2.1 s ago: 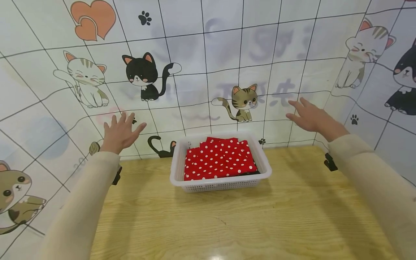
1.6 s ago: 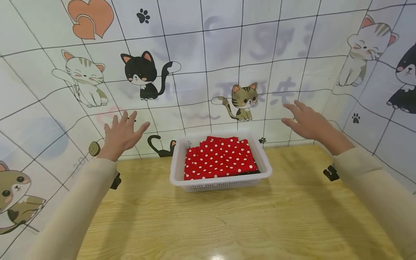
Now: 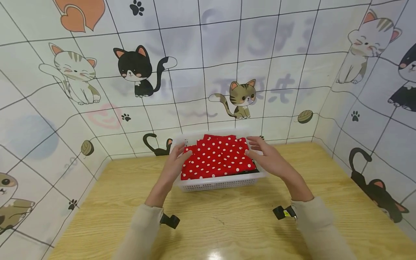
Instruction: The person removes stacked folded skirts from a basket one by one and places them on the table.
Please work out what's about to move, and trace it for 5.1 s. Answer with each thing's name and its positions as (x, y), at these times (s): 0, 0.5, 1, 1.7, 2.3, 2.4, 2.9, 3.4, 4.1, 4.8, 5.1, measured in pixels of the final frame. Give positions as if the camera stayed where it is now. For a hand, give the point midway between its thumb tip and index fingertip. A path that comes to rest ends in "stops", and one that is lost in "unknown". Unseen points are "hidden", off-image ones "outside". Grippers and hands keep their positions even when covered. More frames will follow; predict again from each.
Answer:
left hand: (190, 148) (195, 152) (195, 152) (202, 154) (196, 144) (194, 142) (201, 151) (199, 153) stops
right hand: (249, 146) (241, 150) (242, 150) (240, 149) (240, 147) (240, 146) (242, 143) (244, 141) (244, 146) (241, 147) (241, 148)

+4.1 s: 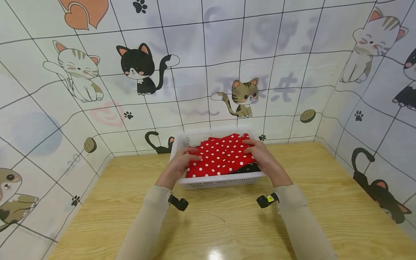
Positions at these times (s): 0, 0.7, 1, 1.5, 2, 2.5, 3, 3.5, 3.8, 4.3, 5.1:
left hand: (202, 154) (205, 154) (203, 153) (199, 151) (198, 151) (198, 150) (198, 149) (199, 148) (197, 148) (196, 146) (193, 145)
right hand: (246, 145) (243, 146) (243, 147) (244, 144) (245, 144) (248, 144) (249, 142) stops

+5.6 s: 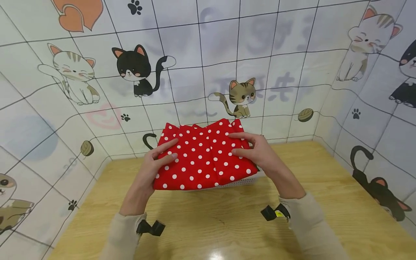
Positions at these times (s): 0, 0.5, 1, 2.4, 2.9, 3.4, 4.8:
red polka-dot skirt: (203, 156) (187, 158) (172, 157) (133, 163) (127, 170) (125, 175) (133, 181)
left hand: (179, 148) (165, 152) (150, 150) (119, 156) (113, 162) unknown
right hand: (233, 144) (217, 147) (198, 145) (161, 156) (154, 162) (148, 171) (158, 198)

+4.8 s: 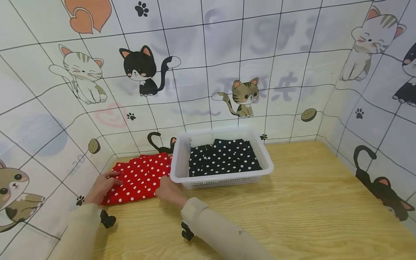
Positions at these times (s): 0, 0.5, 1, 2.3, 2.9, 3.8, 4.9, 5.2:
left hand: (122, 178) (119, 175) (123, 160) (186, 146) (198, 151) (204, 157) (206, 164) (203, 158)
right hand: (162, 195) (160, 186) (148, 177) (241, 138) (243, 145) (242, 150) (242, 152) (245, 145)

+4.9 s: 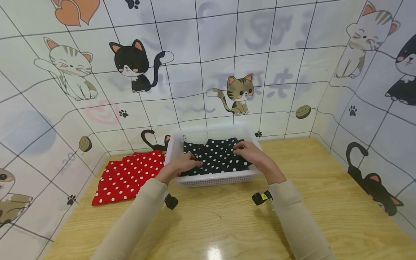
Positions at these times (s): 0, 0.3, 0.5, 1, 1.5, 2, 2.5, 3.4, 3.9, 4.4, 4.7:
black polka-dot skirt: (216, 157) (216, 155) (217, 152) (218, 152) (219, 149) (218, 151) (217, 154) (214, 148) (213, 144) stops
left hand: (201, 162) (198, 156) (200, 157) (201, 156) (197, 148) (197, 153) (199, 154) (191, 145) (188, 143) stops
right hand: (237, 150) (240, 143) (243, 139) (244, 137) (247, 136) (244, 139) (241, 143) (239, 142) (241, 135) (242, 132) (242, 132)

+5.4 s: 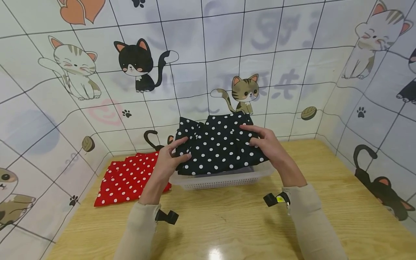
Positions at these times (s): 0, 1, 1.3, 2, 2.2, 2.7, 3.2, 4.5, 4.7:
black polka-dot skirt: (218, 145) (221, 145) (224, 145) (240, 146) (247, 147) (266, 147) (292, 143) (319, 147) (318, 151)
left hand: (191, 146) (193, 145) (196, 145) (213, 149) (220, 150) (238, 150) (261, 146) (292, 153) (293, 156)
right hand: (249, 134) (251, 133) (254, 133) (270, 135) (276, 136) (296, 135) (325, 131) (355, 135) (352, 137)

